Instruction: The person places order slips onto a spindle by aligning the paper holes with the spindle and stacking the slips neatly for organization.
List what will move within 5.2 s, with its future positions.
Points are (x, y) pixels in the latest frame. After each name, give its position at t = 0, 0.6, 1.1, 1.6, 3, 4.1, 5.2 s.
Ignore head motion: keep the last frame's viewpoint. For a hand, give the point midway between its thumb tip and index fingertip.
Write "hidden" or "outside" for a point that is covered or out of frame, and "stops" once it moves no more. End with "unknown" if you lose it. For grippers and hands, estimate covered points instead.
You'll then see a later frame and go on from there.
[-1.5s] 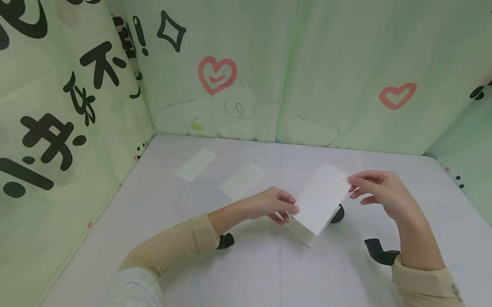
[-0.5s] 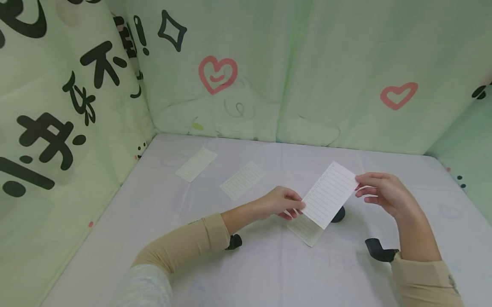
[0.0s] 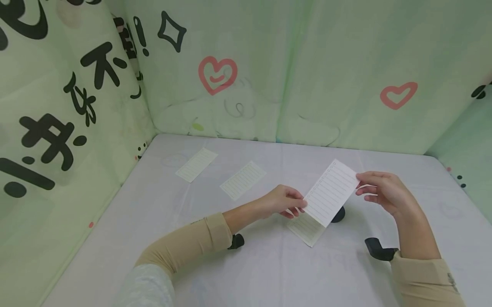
white lined order slip: (331, 193) (329, 193) (324, 199) (319, 211) (315, 217) stops
left hand: (311, 204) (310, 205) (305, 210) (301, 220) (297, 225) (271, 175) (261, 165)
right hand: (359, 176) (357, 176) (350, 185) (345, 201) (341, 209) stops

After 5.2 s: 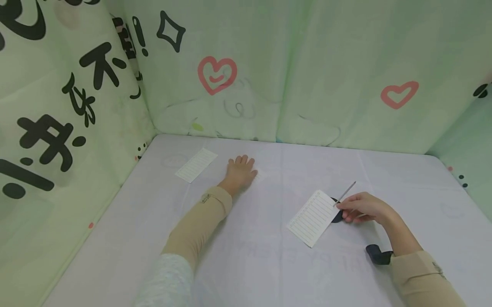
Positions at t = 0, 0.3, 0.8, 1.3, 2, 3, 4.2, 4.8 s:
white lined order slip: hidden hidden (256, 178) (246, 186) (262, 194) (289, 209) (309, 208) (331, 195)
left hand: (261, 164) (262, 165) (259, 166) (257, 167) (269, 173) (294, 184) (304, 201) (311, 205)
right hand: (341, 209) (341, 208) (341, 209) (341, 209) (341, 210) (365, 178) (345, 192) (362, 182)

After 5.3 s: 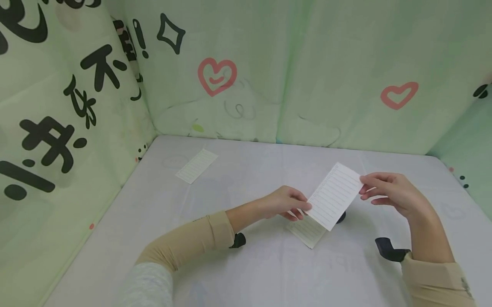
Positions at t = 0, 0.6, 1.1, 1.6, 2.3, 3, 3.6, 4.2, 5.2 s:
white lined order slip: (334, 196) (331, 195) (331, 194) (329, 193) (321, 210) (317, 219) stops
left hand: (315, 208) (312, 207) (312, 207) (313, 205) (304, 220) (300, 224) (299, 226) (280, 201) (209, 157)
right hand: (362, 180) (360, 180) (359, 177) (358, 176) (348, 196) (343, 208) stops

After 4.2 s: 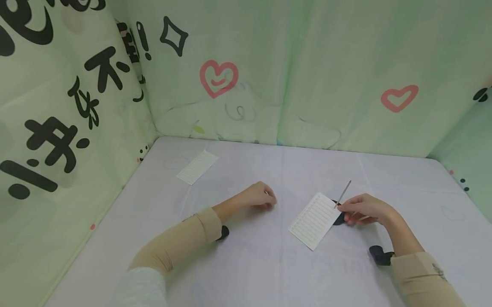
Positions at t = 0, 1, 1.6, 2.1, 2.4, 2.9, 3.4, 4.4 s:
white lined order slip: (198, 167) (198, 167) (207, 159) (207, 159) (208, 157) (210, 160) (221, 163) (269, 182)
left hand: (281, 202) (210, 158) (210, 158) (212, 158) (211, 155) (210, 153) (225, 155) (268, 175)

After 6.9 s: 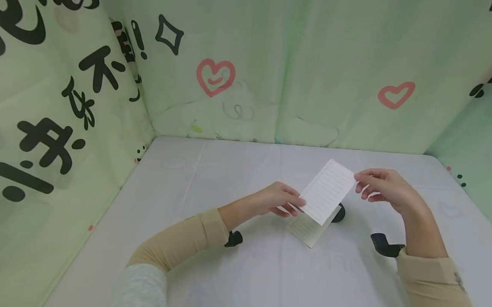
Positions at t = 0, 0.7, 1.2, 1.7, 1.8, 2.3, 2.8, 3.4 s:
white lined order slip: (327, 192) (326, 193) (326, 194) (322, 203) (321, 206) (316, 215) (315, 218) (315, 219)
left hand: (310, 204) (309, 205) (309, 206) (305, 214) (304, 217) (299, 223) (298, 226) (297, 228)
right hand: (358, 177) (356, 179) (355, 180) (351, 190) (350, 194) (343, 204) (341, 209) (340, 210)

